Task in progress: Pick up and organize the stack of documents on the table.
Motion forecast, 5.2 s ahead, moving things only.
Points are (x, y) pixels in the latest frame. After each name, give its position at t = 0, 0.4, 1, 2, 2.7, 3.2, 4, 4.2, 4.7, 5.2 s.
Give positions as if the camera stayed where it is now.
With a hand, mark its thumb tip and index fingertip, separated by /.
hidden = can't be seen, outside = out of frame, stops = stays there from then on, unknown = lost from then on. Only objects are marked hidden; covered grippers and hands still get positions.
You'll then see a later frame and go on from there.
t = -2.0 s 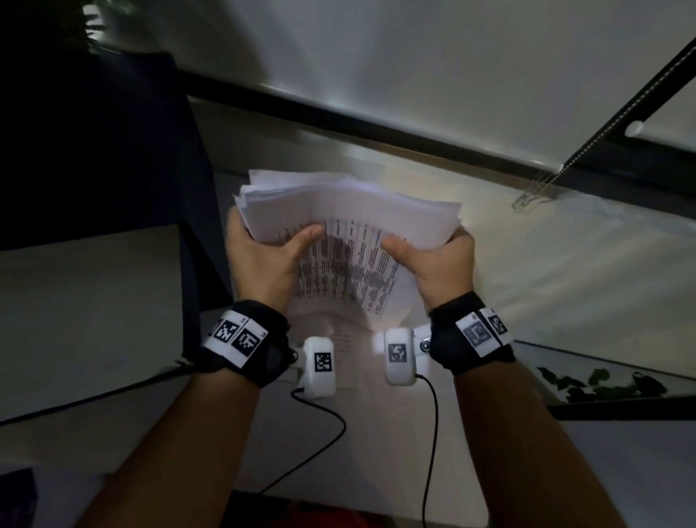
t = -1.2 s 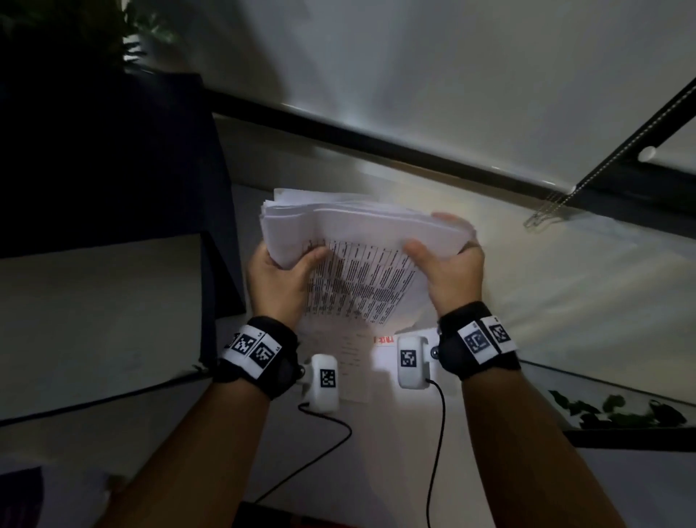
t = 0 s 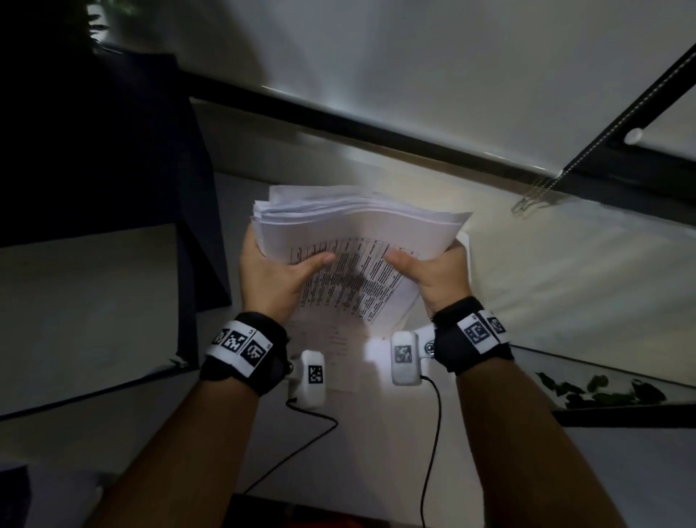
thick stack of printed documents: (353, 259) (349, 260) (352, 261) (289, 186) (241, 178) (242, 169) (240, 174) (231, 171) (221, 169) (253, 181)
thin bunch of faintly printed sheets: (332, 348) (332, 348) (332, 348) (332, 348) (304, 296) (308, 268) (350, 272) (345, 273) (340, 263) (326, 251)
left hand: (332, 252)/(282, 217) (319, 251)/(297, 233) (324, 262)/(279, 231) (256, 237)/(251, 238) (218, 210)/(217, 226) (221, 198)/(221, 210) (226, 196)/(215, 178) (223, 195)/(210, 175) (220, 185)/(196, 163) (235, 205)/(235, 194)
right hand: (385, 255)/(404, 231) (454, 192)/(440, 205) (386, 265)/(402, 244) (386, 299)/(432, 301) (322, 310)/(373, 300) (344, 307)/(357, 299) (379, 286)/(422, 275) (377, 287)/(418, 274) (369, 284)/(406, 273) (385, 275)/(400, 265)

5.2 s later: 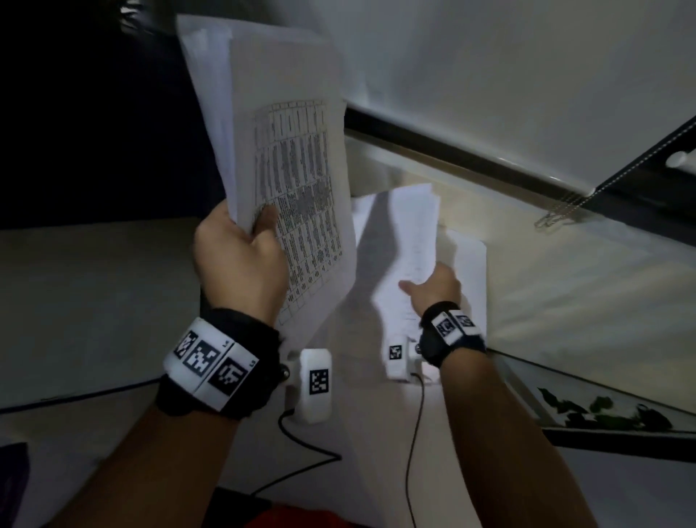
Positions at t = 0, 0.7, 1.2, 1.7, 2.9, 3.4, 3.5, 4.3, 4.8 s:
thick stack of printed documents: (285, 180) (276, 294) (308, 336) (296, 331) (346, 323) (333, 324) (335, 325) (385, 266) (388, 259)
thin bunch of faintly printed sheets: (389, 278) (384, 296) (329, 314) (309, 309) hidden hidden hidden hidden hidden
sheet with printed table: (394, 274) (394, 274) (394, 274) (363, 254) (363, 304) hidden hidden hidden hidden
left hand: (265, 204)/(264, 192) (289, 325)/(291, 331) (281, 334)/(267, 321) (269, 335)/(256, 318) (289, 316)/(290, 309) (301, 303)/(279, 304) (306, 308)/(296, 302) (330, 265)/(295, 224) (332, 260)/(312, 231)
right hand: (403, 282)/(418, 273) (422, 295)/(434, 276) (389, 299)/(428, 298) (369, 297)/(392, 295) (404, 315)/(415, 309) (371, 320)/(388, 296) (371, 318)/(394, 295) (420, 286)/(465, 241) (418, 275)/(435, 266)

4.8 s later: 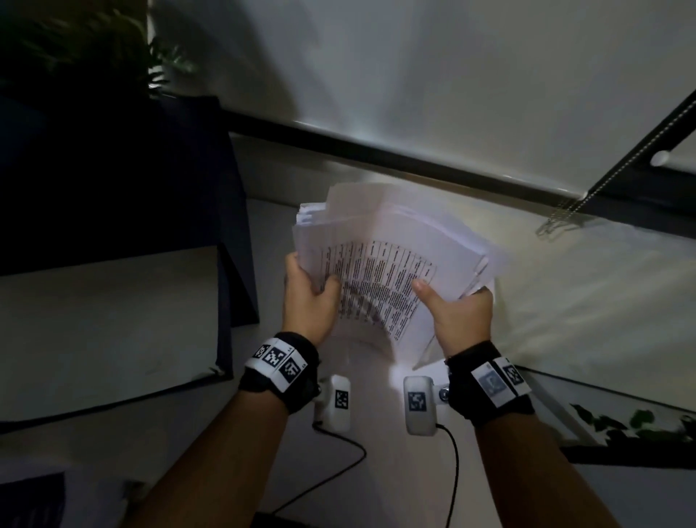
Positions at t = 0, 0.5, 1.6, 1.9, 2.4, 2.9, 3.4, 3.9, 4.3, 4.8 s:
thick stack of printed documents: (386, 272) (400, 279) (397, 277) (404, 280) (394, 283) stops
left hand: (334, 277)/(314, 252) (339, 187)/(325, 189) (375, 272)/(321, 228) (383, 270)/(358, 246) (374, 282)/(338, 251) (366, 282)/(341, 255) (369, 281)/(352, 262) (362, 304)/(350, 282) (324, 246)/(329, 228) (340, 253)/(306, 225)
right hand: (416, 285)/(431, 275) (420, 286)/(449, 262) (426, 280)/(463, 241) (426, 268)/(448, 247) (418, 288)/(436, 266) (448, 264)/(479, 237) (424, 284)/(444, 262) (406, 305)/(421, 289) (427, 282)/(451, 256) (422, 295)/(444, 273)

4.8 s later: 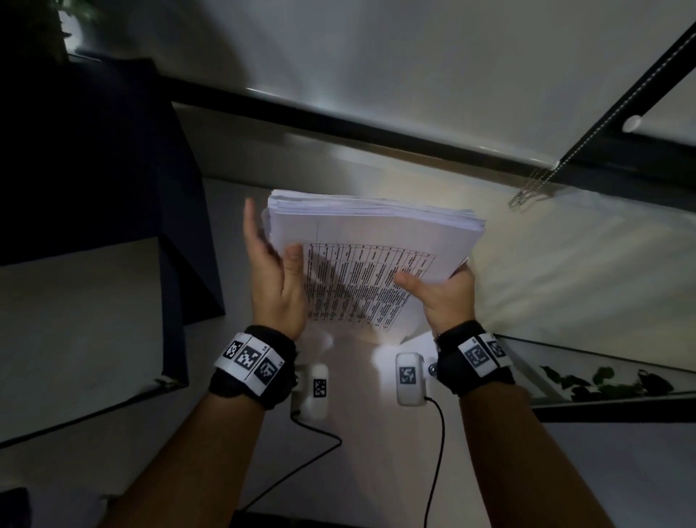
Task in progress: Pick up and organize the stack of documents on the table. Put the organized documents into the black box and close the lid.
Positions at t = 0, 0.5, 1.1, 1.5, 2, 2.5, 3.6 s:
thick stack of printed documents: (368, 267) (372, 246) (374, 287) (250, 305) (18, 478) outside (13, 324)
left hand: (299, 240)/(261, 209) (313, 269)/(305, 268) (316, 292)/(306, 275) (122, 332)/(116, 329) outside outside outside
right hand: (393, 279)/(416, 253) (385, 284)/(401, 283) (431, 295)/(443, 274) (343, 301)/(347, 244) (168, 417)/(128, 403) (137, 404)/(118, 387) (91, 334)/(108, 308)

